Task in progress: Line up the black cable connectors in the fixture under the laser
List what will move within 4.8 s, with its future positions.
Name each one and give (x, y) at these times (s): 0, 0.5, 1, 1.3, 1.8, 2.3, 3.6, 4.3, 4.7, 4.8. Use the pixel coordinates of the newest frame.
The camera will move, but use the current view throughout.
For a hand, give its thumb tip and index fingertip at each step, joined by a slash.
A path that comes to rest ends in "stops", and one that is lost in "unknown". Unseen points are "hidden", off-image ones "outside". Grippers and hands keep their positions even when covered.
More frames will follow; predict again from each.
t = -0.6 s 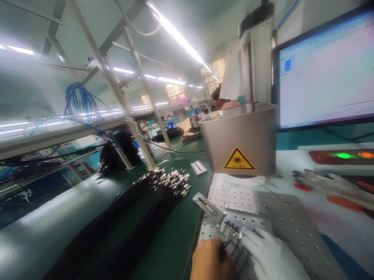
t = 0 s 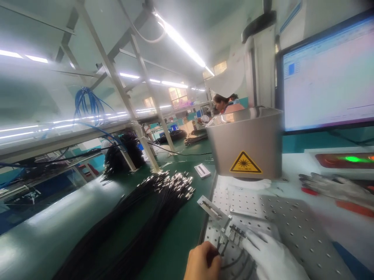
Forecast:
left hand: (215, 262)/(216, 264) (225, 247)/(224, 252) (230, 250)/(228, 254) (230, 254)/(228, 261) (223, 253)/(229, 248) (226, 249)/(235, 251) (223, 239)/(230, 234) (224, 242)/(230, 247) (227, 241)/(232, 250) (226, 241)/(232, 247)
right hand: (266, 261)/(242, 242) (265, 257)/(242, 241) (267, 260)/(242, 241) (260, 251)/(239, 240) (262, 255)/(238, 240) (262, 257)/(238, 239) (253, 245)/(238, 239) (251, 242)/(233, 233) (241, 231)/(240, 229) (241, 231)/(238, 230)

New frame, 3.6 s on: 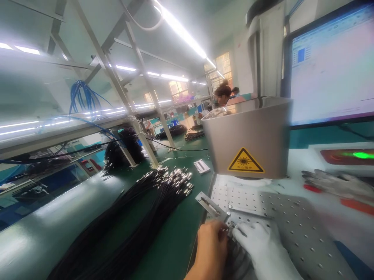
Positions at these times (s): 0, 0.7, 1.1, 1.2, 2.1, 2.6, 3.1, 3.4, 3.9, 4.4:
bunch of black cables with metal connectors: (234, 248) (236, 249) (238, 249) (237, 250) (244, 251) (246, 251) (238, 243) (237, 241) (239, 242) (232, 249)
left hand: (221, 236)/(228, 230) (222, 238)/(229, 243) (225, 237)/(230, 246) (224, 237)/(230, 243) (244, 257)/(243, 249) (245, 255)/(247, 251) (254, 263)/(257, 258) (259, 266)/(256, 258) (244, 254)/(246, 247) (207, 211)/(209, 199)
right hand: (251, 241)/(236, 234) (249, 238)/(232, 228) (240, 227)/(238, 225) (240, 227)/(237, 225) (245, 220)/(230, 214) (248, 223)/(230, 214) (245, 219)/(231, 212) (245, 217)/(231, 213) (241, 215)/(231, 212) (267, 234)/(252, 220)

